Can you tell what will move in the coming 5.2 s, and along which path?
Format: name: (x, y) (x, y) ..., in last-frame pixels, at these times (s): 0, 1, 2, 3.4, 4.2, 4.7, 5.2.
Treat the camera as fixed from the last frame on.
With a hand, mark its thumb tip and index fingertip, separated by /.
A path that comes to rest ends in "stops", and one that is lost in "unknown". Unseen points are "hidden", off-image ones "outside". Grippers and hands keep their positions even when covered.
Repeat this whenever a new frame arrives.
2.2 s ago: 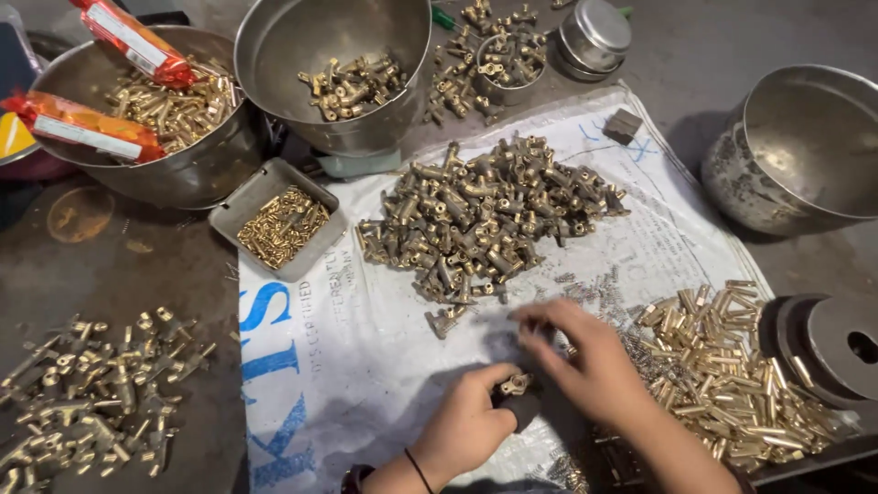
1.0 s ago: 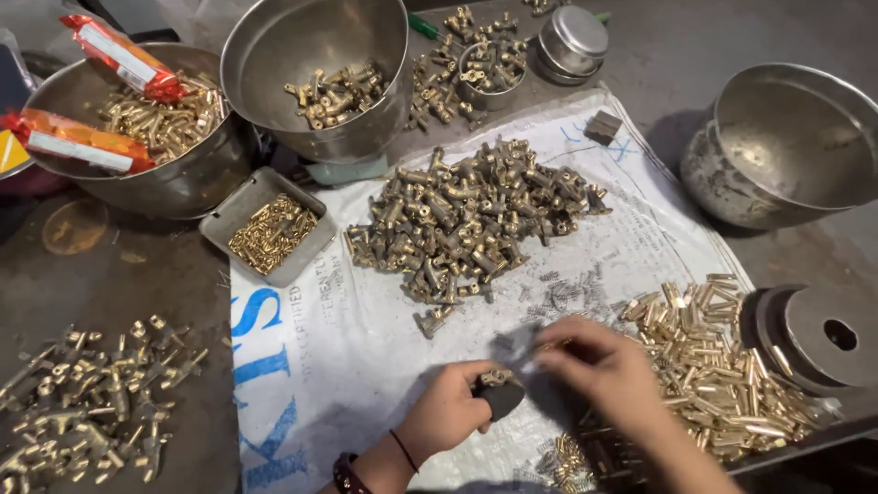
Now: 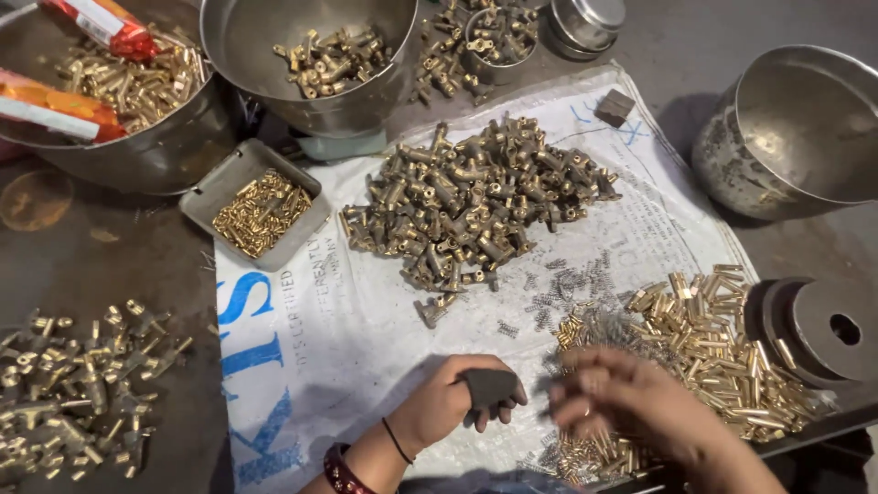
brass T-shaped fitting: (490, 375) (491, 366) (492, 371) (495, 372) (488, 377) (480, 380) (471, 383)
left hand: (505, 380)/(520, 399) (490, 327)/(510, 370) (489, 342)/(507, 355) (490, 341)/(511, 390) (485, 341)/(504, 366) (510, 365)/(502, 410) (509, 396)/(495, 382)
right hand: (584, 378)/(558, 361) (602, 351)/(606, 332) (515, 383)/(518, 365) (576, 300)/(574, 286) (508, 376)/(509, 362) (485, 293)/(483, 262) (476, 309)/(482, 281)

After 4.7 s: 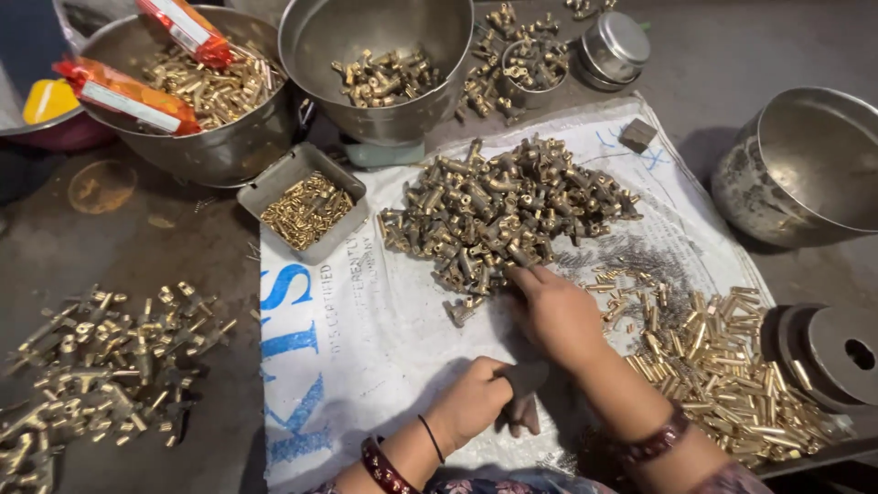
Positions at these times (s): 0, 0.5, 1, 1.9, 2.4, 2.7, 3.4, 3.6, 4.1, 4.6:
brass T-shaped fitting: (503, 384) (495, 386) hidden hidden hidden hidden hidden (491, 400) (481, 385) (482, 397)
brass T-shaped fitting: hidden (519, 375) (500, 377) (525, 377) (524, 383) (519, 377) (513, 378) (511, 379) (496, 360) (500, 378)
left hand: (534, 370)/(523, 414) (532, 400)/(518, 386) (505, 392)/(524, 363) (531, 404)/(549, 386) (520, 412)/(542, 386) (522, 405)/(536, 381) (529, 377)/(537, 402) (512, 353)/(527, 390) (488, 321)/(507, 368) (502, 335)/(518, 374)
right hand: (512, 301)/(511, 272) (504, 314)/(510, 288) (522, 373)/(519, 355) (582, 330)/(575, 323) (559, 390)/(554, 380) (567, 358)/(553, 331) (546, 389)/(543, 363) (550, 337)/(541, 319) (543, 334)/(537, 316) (521, 359)/(508, 354)

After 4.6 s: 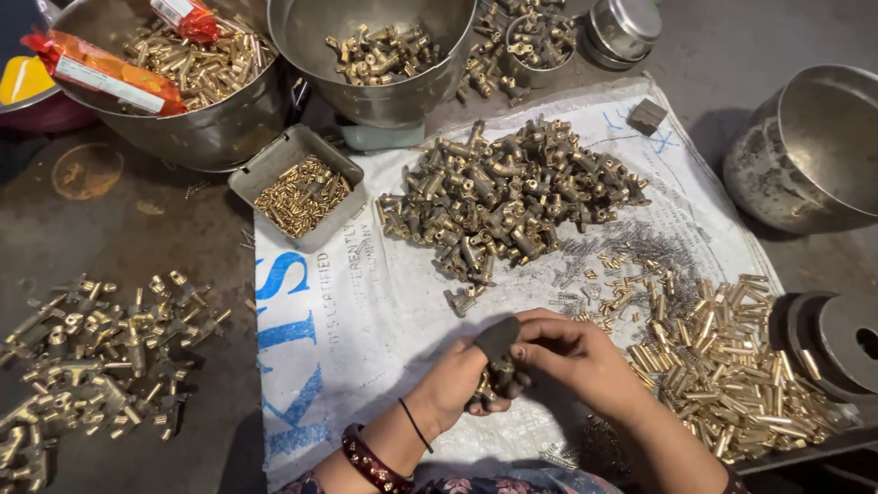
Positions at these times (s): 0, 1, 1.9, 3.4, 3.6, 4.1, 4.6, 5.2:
brass T-shaped fitting: (483, 390) (449, 359) (478, 378) (476, 384) (481, 379) (493, 376) hidden hidden
brass T-shaped fitting: (501, 370) (456, 330) (493, 356) (488, 363) hidden hidden hidden hidden
brass T-shaped fitting: (464, 299) (464, 299) (464, 299) (464, 299) (464, 299) (519, 320) (516, 339) (513, 364)
left hand: (503, 327)/(519, 367) (445, 299)/(471, 332) (491, 318)/(507, 365) (490, 328)/(507, 353) (499, 333)/(512, 369) (532, 383)/(527, 347) (532, 420)/(535, 406) (523, 384)/(534, 380)
right hand: (522, 352)/(509, 346) (555, 341)/(554, 326) (552, 340)/(554, 321) (508, 360)/(512, 348) (517, 316)/(516, 306) (537, 326)/(535, 306) (486, 308)/(492, 298) (540, 363)/(539, 350)

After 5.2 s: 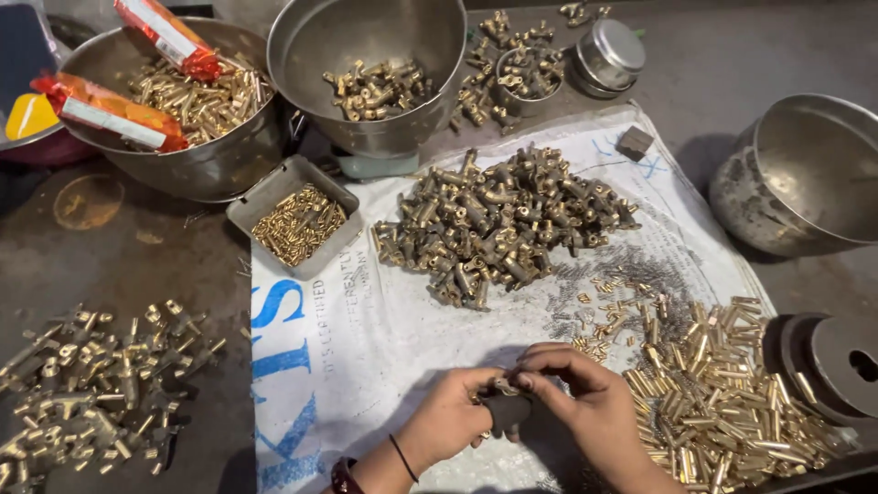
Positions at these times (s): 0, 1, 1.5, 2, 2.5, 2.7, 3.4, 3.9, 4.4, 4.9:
brass T-shaped fitting: hidden hidden hidden (486, 437) (482, 421) (481, 421) (466, 411) (474, 408) hidden hidden
brass T-shaped fitting: (503, 386) (503, 381) (509, 386) (512, 392) (502, 386) (498, 384) (483, 375) hidden hidden hidden
left hand: (513, 406)/(525, 401) (509, 402)/(521, 392) (523, 408)/(519, 402) (517, 417)/(523, 411) (512, 379)/(523, 398) (509, 382)/(518, 403) (482, 330)/(497, 368) (494, 348)/(501, 367) (267, 384)/(253, 358) (421, 239)/(414, 222)
right hand: (530, 384)/(529, 371) (538, 375)/(535, 364) (540, 366)/(524, 368) (538, 387)/(520, 382) (593, 297)/(590, 282) (583, 295)/(582, 282) (525, 388)/(511, 366) (511, 385)/(512, 371) (603, 400)/(605, 389) (601, 402)/(605, 390)

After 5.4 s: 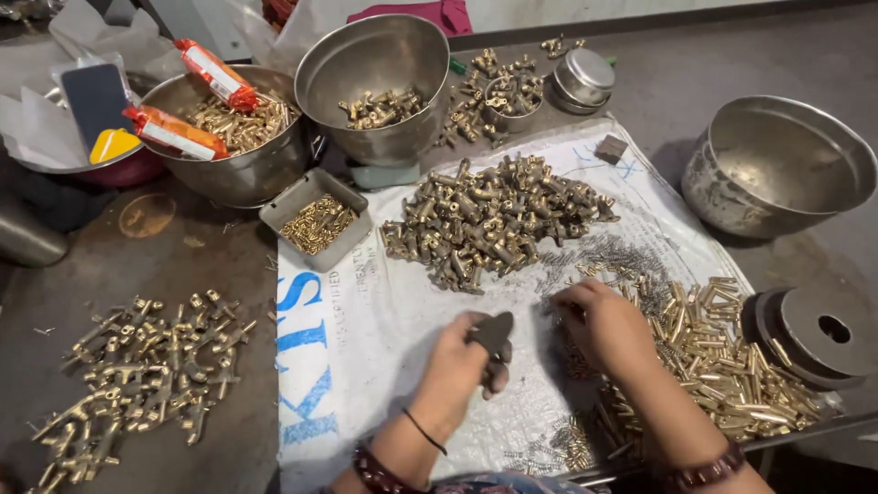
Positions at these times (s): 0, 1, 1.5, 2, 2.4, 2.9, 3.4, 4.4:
brass T-shaped fitting: (491, 360) (489, 348) (478, 336) (495, 352) (512, 361) (511, 360) hidden hidden
left hand: (492, 342)/(501, 324) (500, 365)/(504, 343) (491, 353)/(494, 334) (508, 360)/(511, 344) (510, 386)/(520, 368) (519, 382)/(522, 370) (507, 352)/(515, 364) (518, 321)/(524, 349)
right hand: (559, 318)/(553, 305) (507, 341)/(502, 329) (555, 312)/(560, 300) (612, 307)/(620, 295) (535, 347)/(526, 334) (537, 341)/(531, 329) (544, 326)/(539, 313) (578, 294)/(585, 280)

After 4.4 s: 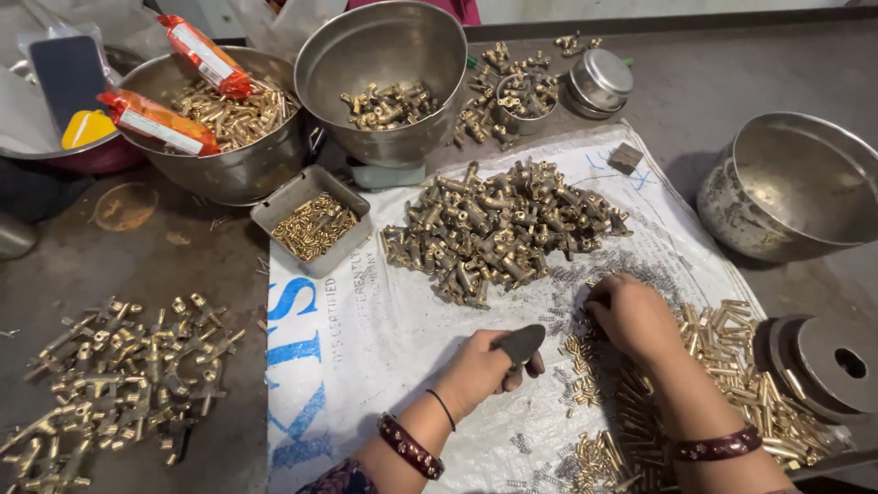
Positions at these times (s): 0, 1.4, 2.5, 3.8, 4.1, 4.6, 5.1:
brass T-shaped fitting: hidden hidden (554, 287) (532, 366) (533, 369) (532, 369) (540, 373)
left hand: (532, 338)/(537, 368) (516, 331)/(512, 362) (539, 351)/(531, 320) (543, 393)/(557, 371) (553, 385)/(562, 369) (530, 391)/(549, 372) (530, 398)/(548, 371)
right hand: (591, 307)/(598, 293) (569, 248)/(571, 240) (572, 302)/(566, 283) (549, 376)/(553, 365) (631, 323)/(643, 310) (571, 361)/(565, 348) (564, 348)/(557, 339)

